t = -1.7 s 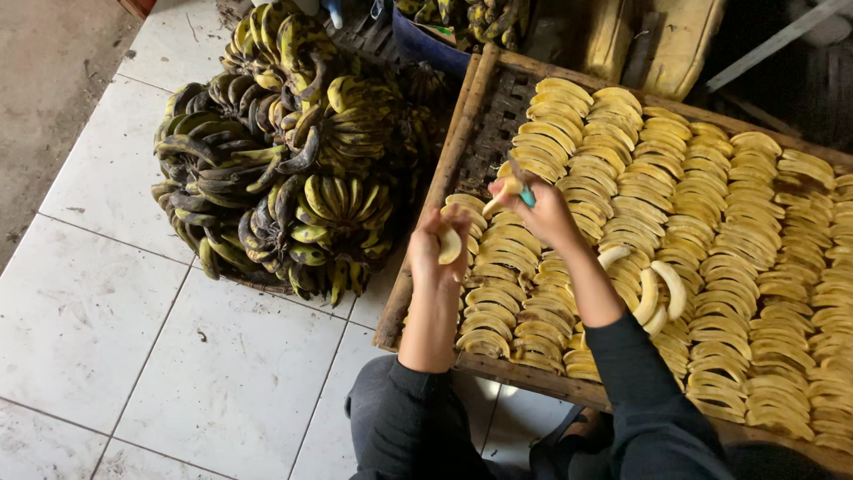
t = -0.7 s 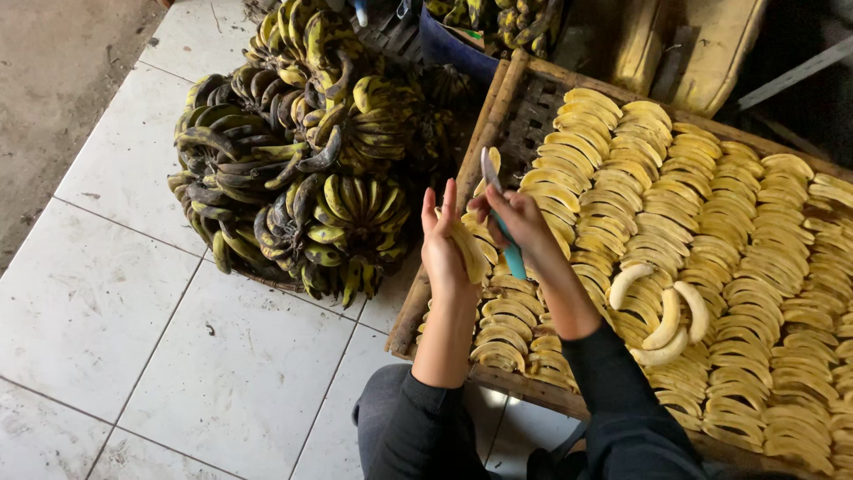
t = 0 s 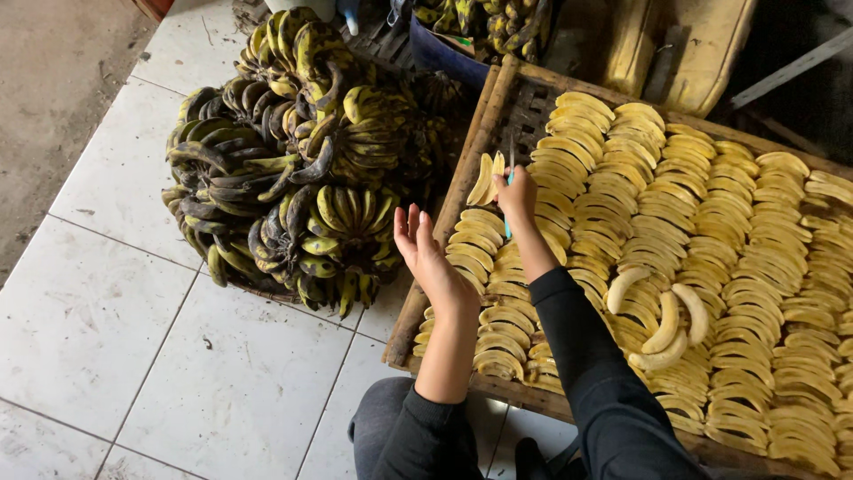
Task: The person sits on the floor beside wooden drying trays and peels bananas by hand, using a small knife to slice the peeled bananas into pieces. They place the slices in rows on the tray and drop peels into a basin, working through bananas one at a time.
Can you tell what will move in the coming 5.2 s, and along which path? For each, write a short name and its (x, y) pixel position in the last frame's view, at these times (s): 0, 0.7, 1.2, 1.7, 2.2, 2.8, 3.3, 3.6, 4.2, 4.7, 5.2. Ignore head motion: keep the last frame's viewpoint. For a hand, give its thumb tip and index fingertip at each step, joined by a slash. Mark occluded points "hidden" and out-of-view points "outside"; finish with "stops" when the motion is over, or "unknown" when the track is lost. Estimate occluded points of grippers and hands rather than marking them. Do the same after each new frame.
small knife with turquoise handle: (510, 180) (651, 295) (612, 300) (537, 317) (532, 313) (536, 283) (558, 236) (572, 208) (538, 192) (522, 166) (512, 200)
peeled banana: (624, 283) (620, 283) (606, 273) (522, 263) (521, 269) (526, 267) (536, 275) (535, 277) (472, 250) stops
banana slice: hidden hidden hidden hidden hidden hidden hidden hidden (521, 178) (505, 190) hidden
left hand: (424, 218)/(399, 208) (494, 230)/(499, 220) (537, 237)/(527, 225) (472, 217)/(496, 203) (468, 217)/(492, 214) (486, 218)/(506, 217) (507, 226)/(532, 216) (513, 225)/(536, 215) (429, 228)/(437, 210) (427, 222)/(435, 208) (418, 225)/(428, 207)
right hand: (487, 165)/(500, 163) (619, 284)/(633, 297) (603, 281)/(593, 289) (546, 336)/(544, 298) (535, 324)/(535, 290) (532, 280)/(530, 248) (540, 252)/(538, 229) (563, 229)/(584, 189) (510, 172)/(518, 189) (500, 177)/(516, 171) (492, 182)/(482, 198)

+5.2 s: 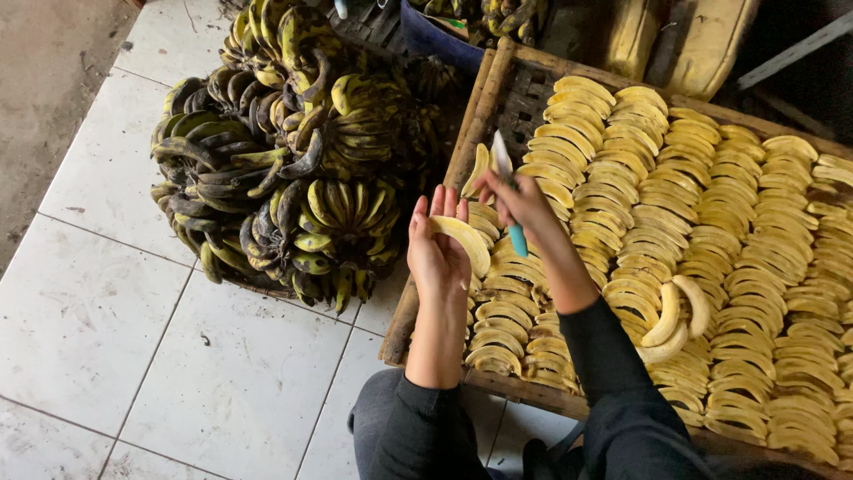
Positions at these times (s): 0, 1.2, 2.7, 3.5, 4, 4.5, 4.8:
small knife with turquoise handle: (509, 191) (534, 144) (531, 148) (609, 238) (665, 311) (584, 312) (572, 314)
peeled banana: (465, 241) hidden (522, 116) (512, 117) stops
peeled banana: (668, 315) (668, 315) (668, 315) (668, 315) (652, 304) (597, 321) (549, 282)
left hand: (412, 218)/(423, 200) (424, 204)/(409, 191) (435, 202)/(423, 195) (460, 203)/(447, 196) (539, 227)/(539, 224) (565, 235)/(560, 207) (472, 222)/(495, 202)
right hand: (488, 173)/(479, 189) (517, 118)/(525, 121) (514, 97)/(517, 105) (592, 215)/(596, 212) (640, 318)/(662, 327) (568, 294)/(564, 283) (551, 314)/(551, 284)

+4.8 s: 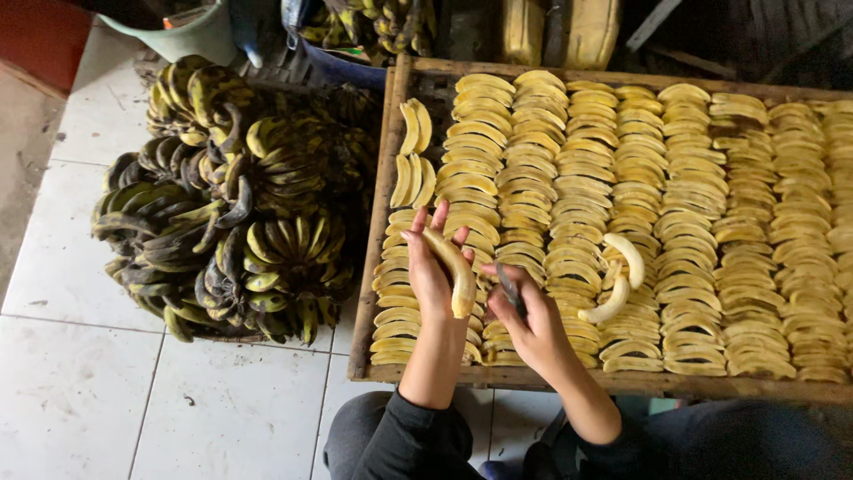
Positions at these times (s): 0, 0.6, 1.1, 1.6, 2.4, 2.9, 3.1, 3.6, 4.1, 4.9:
small knife with turquoise handle: (510, 292) (490, 316) (490, 293) (492, 271) (480, 271) (472, 271) (493, 244) (468, 121) (470, 130) (463, 74)
peeled banana: (453, 268) (439, 266) (450, 264) (463, 267) (482, 276) (447, 274) (443, 267) (409, 265) (411, 259) (438, 87)
banana slice: hidden hidden hidden hidden hidden hidden (449, 258) (443, 123) (435, 127) (435, 127)
left hand: (404, 229)/(424, 206) (390, 224)/(415, 211) (413, 217)/(430, 214) (439, 220)/(455, 217) (470, 232)/(494, 215) (455, 225)/(470, 213) (440, 221)/(452, 207) (381, 240)/(389, 220) (384, 228)/(387, 214) (395, 217)/(380, 219)
right hand: (491, 297)/(486, 269) (498, 325)/(489, 289) (491, 298)/(483, 266) (489, 273)/(480, 243) (510, 241)/(507, 200) (478, 281)/(458, 261) (465, 257)/(461, 243) (443, 96)/(447, 110) (449, 106)/(452, 115) (441, 70)/(442, 65)

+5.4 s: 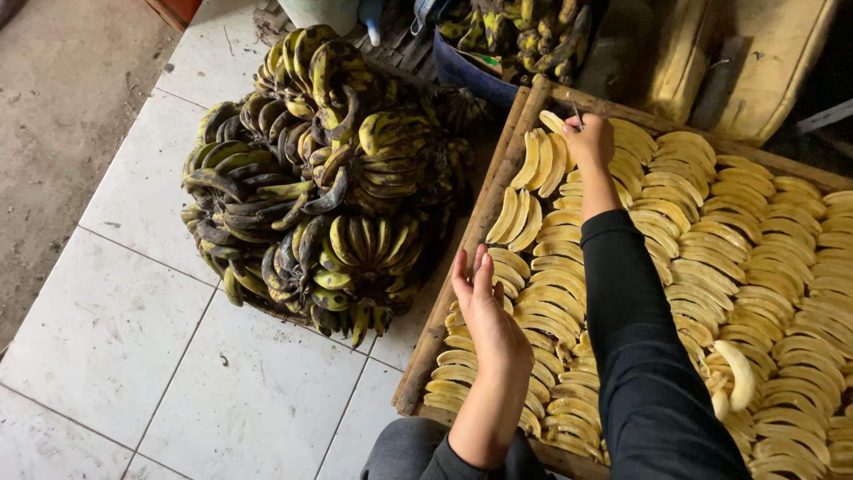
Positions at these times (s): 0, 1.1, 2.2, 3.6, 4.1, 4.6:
small knife with turquoise handle: (578, 119) (722, 394) (590, 382) (601, 297) (594, 343) (613, 134)
peeled banana: (721, 403) (687, 395) (621, 343) (597, 347) (569, 358) (527, 333)
left hand: (483, 260)/(461, 247) (597, 297)/(600, 291) (519, 255)/(538, 255) (562, 267)/(599, 261) (546, 273)/(582, 259) (482, 278)/(507, 257)
right hand: (560, 113)/(566, 109) (694, 384)/(705, 397) (596, 397)/(603, 354) (597, 299)/(600, 274) (580, 354)/(571, 329) (584, 96)/(585, 91)

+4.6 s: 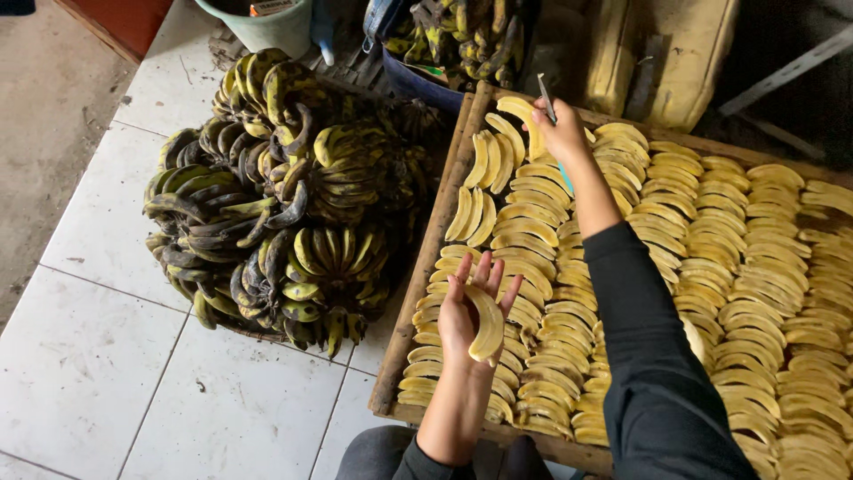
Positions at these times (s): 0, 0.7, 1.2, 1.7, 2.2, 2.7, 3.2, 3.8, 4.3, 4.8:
small knife with turquoise handle: (554, 131) (556, 142) (680, 375) (723, 420) outside outside outside outside outside outside
peeled banana: (488, 321) (500, 323) (527, 328) (610, 340) (631, 353) (659, 370) stops
banana slice: (525, 119) (530, 129) (658, 345) (664, 401) stops
left hand: (447, 276)/(470, 253) (461, 275)/(467, 266) (517, 290)/(522, 290) (623, 344)/(615, 307) (685, 375)/(697, 361) (690, 406)/(707, 403) (755, 476)/(767, 475) outside outside outside
right hand: (524, 98)/(525, 94) (537, 112)/(532, 120) (667, 342)/(657, 342) (703, 405)/(712, 398) outside (690, 476)/(697, 477) outside outside outside outside

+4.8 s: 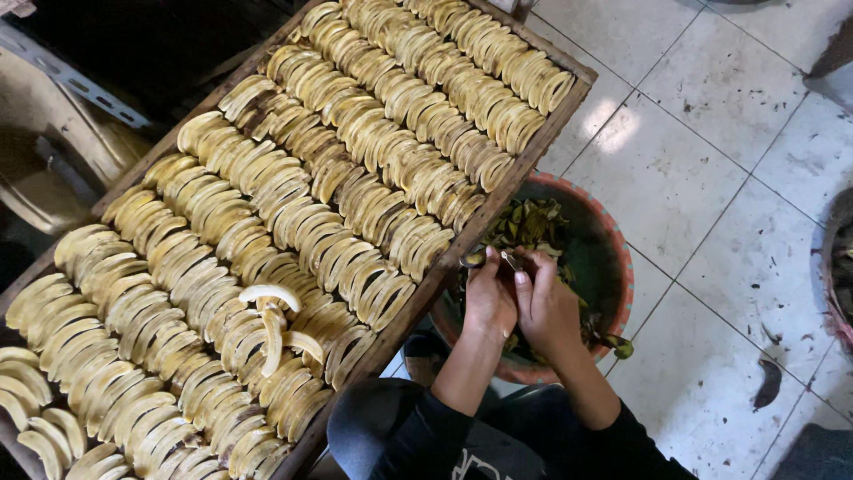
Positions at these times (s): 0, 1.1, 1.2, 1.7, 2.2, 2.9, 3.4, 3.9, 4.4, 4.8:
small knife with turquoise handle: (514, 265) (563, 266) (564, 267) (554, 253) (567, 276) (520, 264) (310, 367) (158, 478) outside (135, 457)
small banana: (482, 260) (523, 242) (525, 241) (517, 250) (526, 245) (376, 280) (260, 372) (134, 441) (128, 449) (149, 436)
left hand: (491, 249)/(499, 243) (519, 247)/(511, 245) (523, 249)/(516, 248) (504, 239)/(513, 240) (522, 241)/(527, 237) (340, 269)/(350, 252) (205, 381)/(210, 359) (61, 456)/(73, 440) (68, 462)/(74, 441) (89, 443)/(92, 428)
right hand: (520, 274)/(533, 254) (539, 253)/(539, 249) (536, 253)/(536, 250) (541, 244)/(535, 253) (567, 244)/(558, 245) (527, 234)/(517, 214) (292, 353)/(296, 331) (184, 473)/(133, 453) (180, 469)/(123, 465) (160, 449)/(97, 453)

